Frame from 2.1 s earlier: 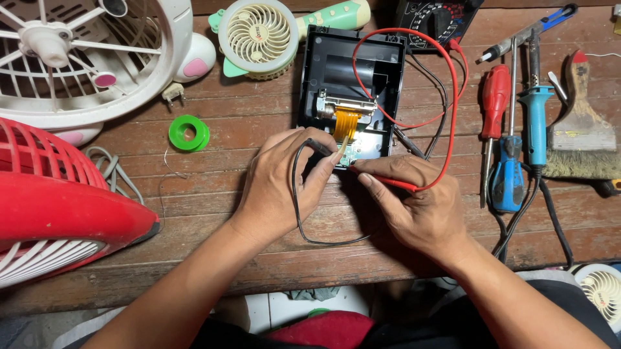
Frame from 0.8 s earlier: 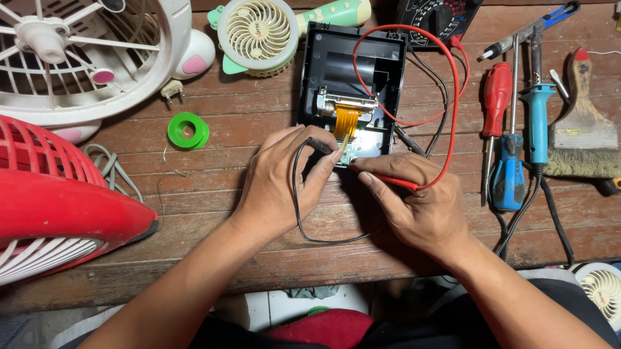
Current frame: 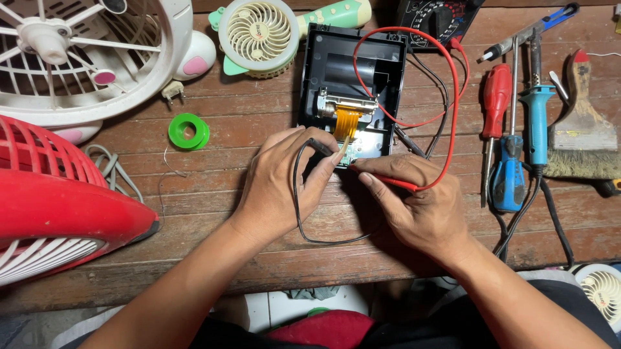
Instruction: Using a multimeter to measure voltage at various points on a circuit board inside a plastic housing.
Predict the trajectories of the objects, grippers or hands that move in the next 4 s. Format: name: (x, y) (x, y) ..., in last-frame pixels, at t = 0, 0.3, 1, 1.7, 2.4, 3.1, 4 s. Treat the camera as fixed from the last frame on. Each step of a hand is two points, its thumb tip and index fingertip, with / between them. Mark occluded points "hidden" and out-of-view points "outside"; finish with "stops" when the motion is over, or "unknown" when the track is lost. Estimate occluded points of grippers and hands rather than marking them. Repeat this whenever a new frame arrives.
red multimeter probe: (390, 181) (390, 182) (391, 181) (414, 130) (310, 159) (321, 163) (325, 162)
black multimeter probe: (321, 147) (322, 148) (322, 148) (353, 160) (378, 179) (415, 170) (388, 188)
left hand: (335, 154)/(332, 153) (335, 154)/(332, 153) (334, 154)/(332, 154) (353, 170)/(351, 159) (356, 187)/(367, 180) (335, 161)/(335, 112) (346, 169)/(356, 165)
right hand: (362, 176)/(359, 166) (363, 177)/(359, 167) (363, 177)/(360, 168) (401, 155)/(415, 133) (346, 212)/(349, 171) (399, 159)/(385, 148) (352, 177)/(358, 163)

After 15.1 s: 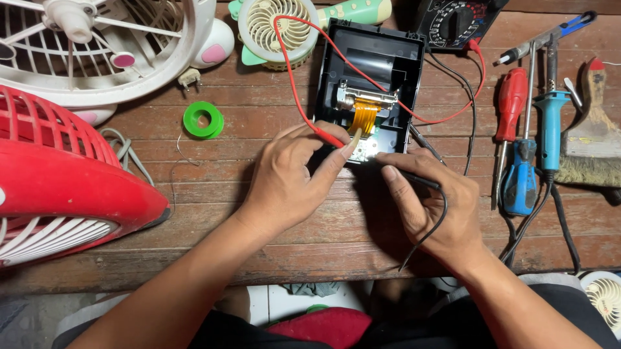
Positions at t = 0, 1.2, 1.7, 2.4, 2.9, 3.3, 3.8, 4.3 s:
red multimeter probe: (332, 139) (291, 126) (319, 163) (333, 174) (332, 176) (345, 188) stops
black multimeter probe: (414, 177) (415, 125) (423, 111) (489, 142) (448, 200) (424, 202) (422, 200) (420, 198)
black plastic housing with circuit board: (370, 90) (363, 99) (358, 113) stops
left hand: (349, 149)/(344, 151) (312, 131)/(311, 135) (338, 173)/(337, 167) (354, 176)/(352, 174) (347, 182)/(345, 170) (361, 185)/(360, 180) stops
right hand: (391, 170)/(381, 160) (403, 134)/(416, 98) (416, 111)/(419, 86) (491, 135)/(473, 113) (426, 190)/(424, 177) (403, 189)/(398, 181) (400, 186)/(396, 180) (398, 184)/(396, 179)

